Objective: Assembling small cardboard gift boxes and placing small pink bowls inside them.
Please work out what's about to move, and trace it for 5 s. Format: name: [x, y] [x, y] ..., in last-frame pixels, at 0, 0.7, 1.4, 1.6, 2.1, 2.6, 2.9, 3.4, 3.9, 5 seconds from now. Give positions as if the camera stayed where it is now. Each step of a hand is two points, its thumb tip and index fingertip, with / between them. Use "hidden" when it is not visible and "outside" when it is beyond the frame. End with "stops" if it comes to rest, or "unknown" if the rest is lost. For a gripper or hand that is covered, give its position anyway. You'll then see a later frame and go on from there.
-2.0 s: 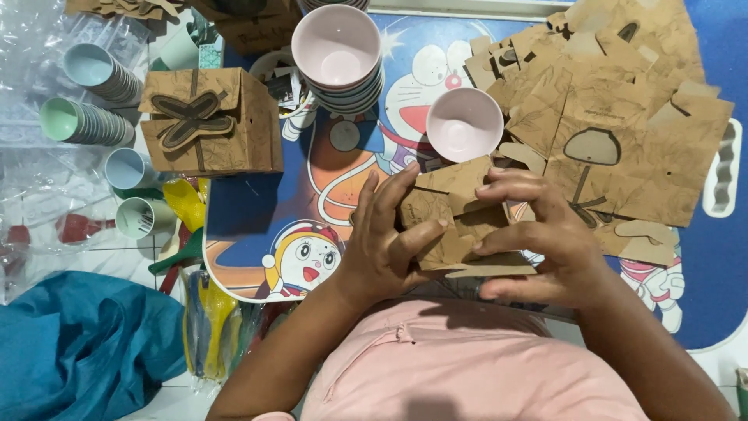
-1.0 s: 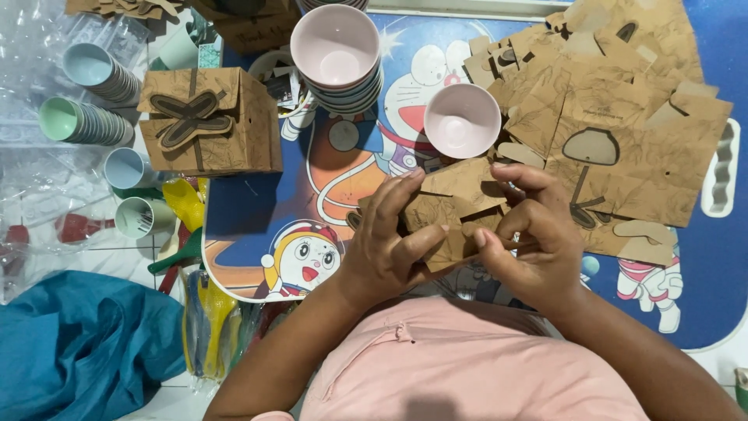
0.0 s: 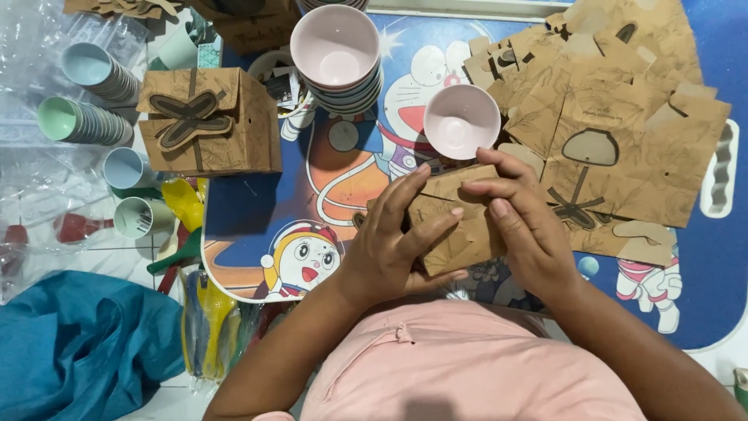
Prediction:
brown cardboard gift box: [453, 220] [439, 192] [439, 224] [437, 210] [447, 211] [448, 202] [440, 204] [441, 197] [448, 204] [442, 212]
small pink bowl: [462, 120] [462, 120] [462, 120] [462, 120] [462, 120] [462, 120] [462, 120] [462, 120] [554, 28] [440, 203]
left hand: [467, 273]/[457, 214] [389, 226]/[399, 179] [395, 217]/[380, 160] [447, 261]/[405, 160] [389, 212]/[372, 159] [402, 226]/[436, 177] [434, 240]/[429, 156] [441, 263]/[425, 175] [441, 266]/[429, 176] [427, 255]/[409, 171]
right hand: [497, 202]/[469, 187] [511, 267]/[489, 178] [509, 188]/[494, 170] [509, 190]/[510, 149] [500, 200]/[477, 198] [542, 176]/[515, 171] [518, 182]/[510, 188] [509, 127]/[496, 109] [561, 80]/[566, 68] [474, 246]/[464, 190]

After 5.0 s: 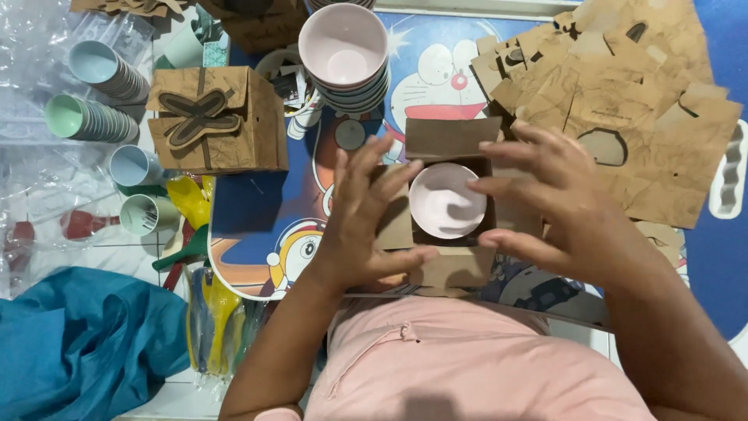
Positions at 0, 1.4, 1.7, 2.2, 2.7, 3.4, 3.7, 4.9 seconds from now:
brown cardboard gift box: [450, 208] [451, 190] [456, 189] [453, 199] stops
left hand: [434, 252]/[417, 167] [424, 244]/[426, 225] [431, 220]/[395, 145] [435, 205]/[438, 174] [450, 223]/[438, 163] [434, 201]/[449, 170] [434, 202]/[450, 177] [281, 154]/[123, 135]
right hand: [482, 243]/[472, 186] [490, 268]/[481, 215] [481, 223]/[483, 196] [482, 219]/[502, 169] [482, 226]/[505, 170] [478, 228]/[481, 192] [481, 220]/[489, 190] [467, 255]/[475, 191]

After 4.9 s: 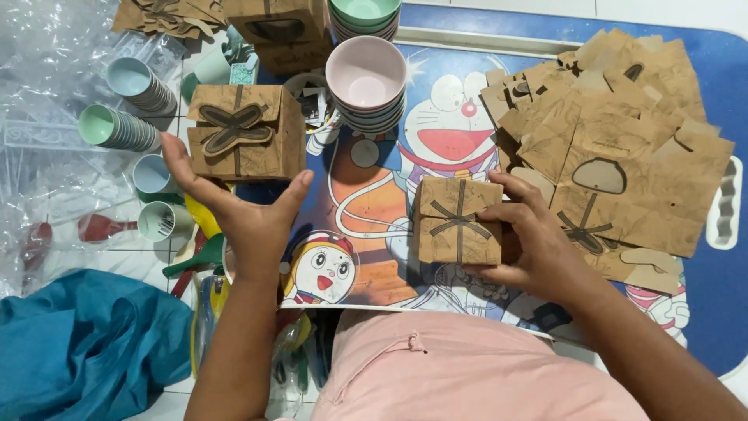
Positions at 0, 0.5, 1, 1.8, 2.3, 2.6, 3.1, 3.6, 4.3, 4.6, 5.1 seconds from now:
brown cardboard gift box: [458, 221] [456, 222] [336, 244] [267, 216] [263, 208] [258, 210] [261, 207] [262, 209] [265, 205] [266, 215] [267, 216]
brown gift box with raised bow: [243, 131] [240, 130] [237, 125] [237, 125] [237, 125] [237, 125] [239, 119] [237, 125] [221, 93] [244, 142] [243, 143]
left hand: [304, 168]/[169, 144] [301, 163]/[173, 141] [195, 221]/[158, 191] [176, 191]/[204, 182] [210, 172]/[193, 141] [235, 201]/[180, 150] [237, 196]/[210, 174] [232, 198]/[191, 159] [237, 197]/[226, 161] [228, 196]/[189, 158] [166, 290]/[178, 249]
right hand: [473, 273]/[482, 211] [472, 273]/[482, 213] [357, 288]/[352, 234] [307, 250]/[307, 223] [308, 258]/[311, 223] [281, 179]/[275, 110] [267, 177]/[229, 88] [270, 179]/[234, 97] [247, 150]/[220, 64] [271, 195]/[236, 120] [364, 133]/[352, 86]

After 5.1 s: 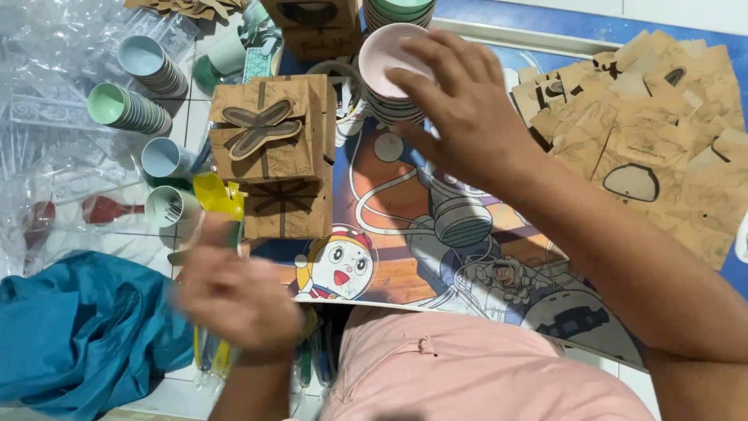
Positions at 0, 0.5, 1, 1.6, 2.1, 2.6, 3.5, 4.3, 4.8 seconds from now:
brown cardboard gift box: [666, 187] [666, 187] [668, 199] [661, 218] [590, 156] [556, 126] [548, 179] [550, 229] [553, 233]
flat Thank You box blank: hidden hidden hidden hidden [635, 247] [662, 179] [682, 179] stops
left hand: [189, 279]/[205, 238] [514, 249]/[537, 231] [519, 224]/[540, 208] [542, 236]/[539, 176] [490, 181]/[505, 171] [461, 167]/[470, 169] [493, 233]/[457, 148] [529, 291]/[508, 214] [529, 297]/[530, 224]
right hand: [398, 126]/[390, 75] [651, 177]/[703, 101] [648, 182]/[719, 100] outside [720, 125]/outside [591, 244]/[603, 176] [585, 229]/[617, 178] [566, 307]/[583, 258] [583, 299]/[584, 247]

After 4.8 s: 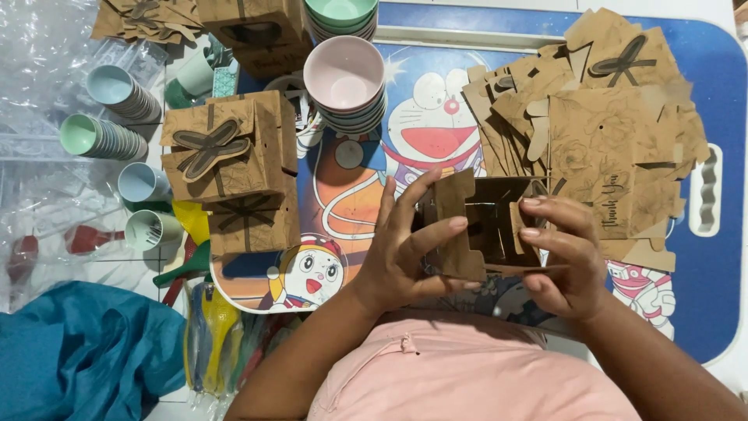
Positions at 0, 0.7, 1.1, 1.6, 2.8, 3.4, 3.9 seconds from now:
left hand: [478, 289]/[466, 219] [475, 283]/[476, 222] [474, 286]/[479, 227] [471, 295]/[462, 221] [467, 300]/[469, 227] [473, 279]/[468, 230] [483, 285]/[472, 235]
right hand: [528, 287]/[527, 237] [517, 319]/[488, 287] [502, 308]/[485, 280] [493, 303]/[485, 263] [492, 302]/[513, 247] [515, 261]/[535, 263] [526, 244]/[539, 237]

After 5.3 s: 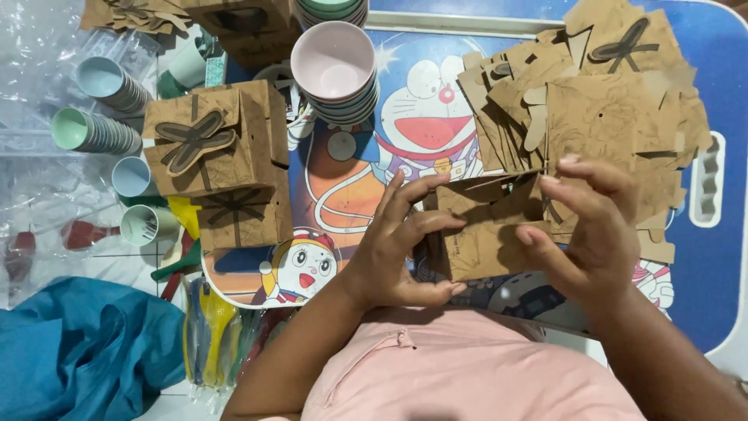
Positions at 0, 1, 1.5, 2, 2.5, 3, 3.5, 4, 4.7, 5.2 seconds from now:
brown cardboard gift box: [489, 227] [493, 241] [483, 224] [476, 224] [469, 215] [456, 196] [446, 199] [452, 203] [456, 203] [456, 213]
left hand: [460, 287]/[460, 223] [468, 301]/[462, 231] [467, 285]/[449, 203] [471, 283]/[466, 205] [461, 276]/[447, 195] [376, 184]/[429, 174] [391, 216]/[383, 172] [432, 205]/[415, 129] [398, 208]/[410, 189] [399, 217]/[420, 185]
right hand: [525, 226]/[549, 187] [537, 224]/[513, 225] [520, 253]/[496, 214] [503, 268]/[495, 174] [551, 268]/[514, 190] [519, 230]/[532, 165] [532, 207]/[544, 172] [499, 216]/[469, 217] [534, 199]/[520, 193] [509, 220]/[492, 181]

